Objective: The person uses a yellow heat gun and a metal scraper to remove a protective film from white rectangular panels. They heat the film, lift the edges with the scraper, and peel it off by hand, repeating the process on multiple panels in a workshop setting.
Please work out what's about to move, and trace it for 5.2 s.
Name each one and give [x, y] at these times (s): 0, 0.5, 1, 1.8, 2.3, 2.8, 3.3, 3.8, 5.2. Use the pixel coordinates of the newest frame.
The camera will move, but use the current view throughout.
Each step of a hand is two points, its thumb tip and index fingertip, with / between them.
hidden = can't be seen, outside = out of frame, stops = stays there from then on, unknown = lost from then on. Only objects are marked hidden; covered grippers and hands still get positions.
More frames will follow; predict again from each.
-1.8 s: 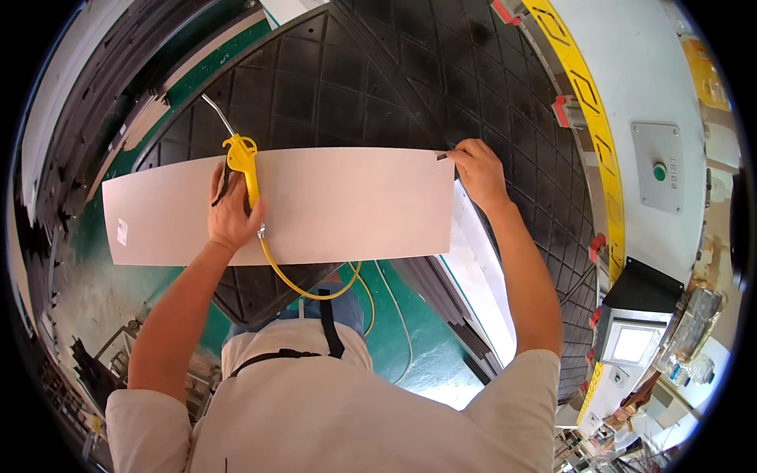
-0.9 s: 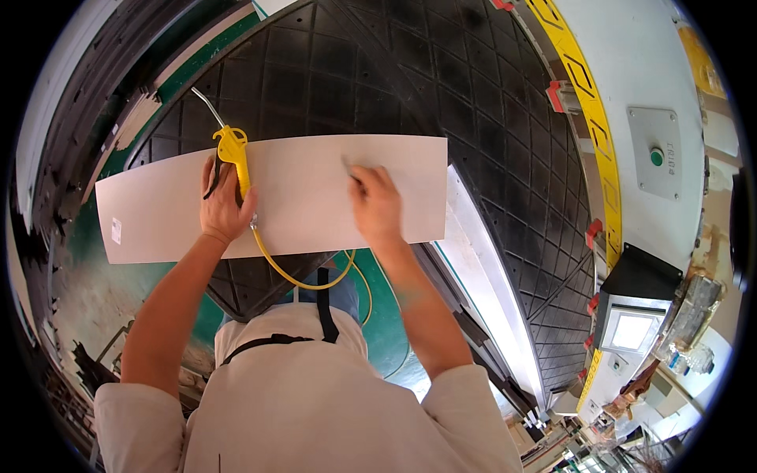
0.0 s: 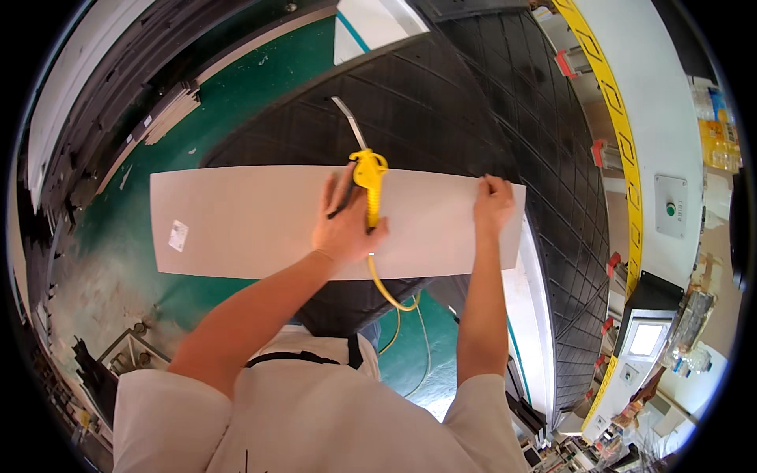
yellow air gun with hose: [369, 173] [147, 263] [157, 253] [166, 246] [156, 235] [164, 230] [143, 232] [139, 239] [109, 269]
small metal scraper blade: [484, 176] [393, 139] hidden hidden [171, 236] [198, 242] [514, 255] [505, 253] [161, 263]
left hand: [384, 220]/[371, 186] [174, 263]/[180, 270] [171, 256]/[181, 249] [179, 274]/[192, 251] [167, 249]/[179, 233] [178, 244]/[180, 243] [167, 238]/[166, 239] [162, 241]/[160, 248] [117, 277]/[116, 274]
right hand: [484, 179]/[486, 177] [394, 156]/[400, 154] [277, 157]/[279, 155] [172, 193]/[167, 189] [177, 256]/[172, 251] [208, 258]/[206, 252] [505, 260]/[505, 259] [501, 264]/[502, 263] [165, 274]/[168, 270]

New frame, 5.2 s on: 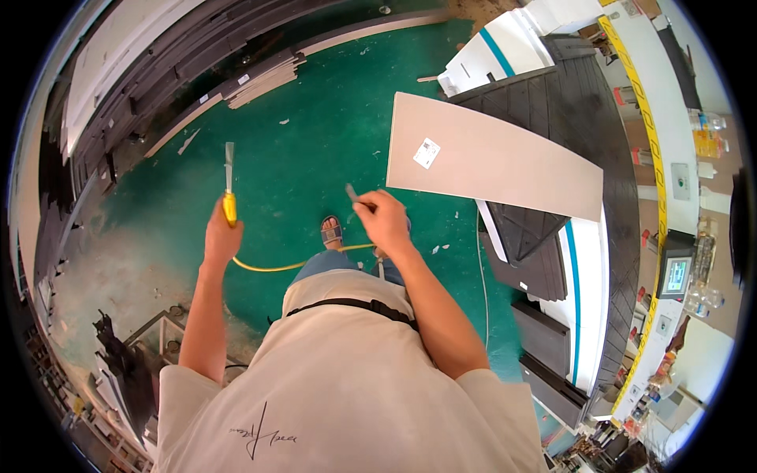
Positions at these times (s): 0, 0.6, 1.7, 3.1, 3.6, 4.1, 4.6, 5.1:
long beige rectangular panel: [511, 163] [511, 163] [511, 163] [510, 170] [543, 178] [505, 143] [462, 192] [439, 194]
yellow air gun with hose: [229, 207] [393, 268] [565, 218] [573, 296] [576, 286] [551, 258] [594, 310] [595, 316]
small metal scraper blade: [352, 194] [498, 193] hidden hidden hidden hidden hidden hidden
left hand: [244, 218]/[238, 216] [397, 272]/[371, 273] [573, 233]/[551, 219] [467, 195]/[498, 177] [503, 174]/[524, 162] [506, 102]/[485, 90] [470, 133]/[483, 116] [378, 87]/[384, 73]
right hand: [359, 205]/[361, 203] [490, 196]/[488, 200] [702, 217]/[704, 216] [594, 304]/[581, 319] [595, 292]/[576, 302] [565, 271]/[550, 275] [602, 300]/[595, 287] [573, 292]/[581, 290]

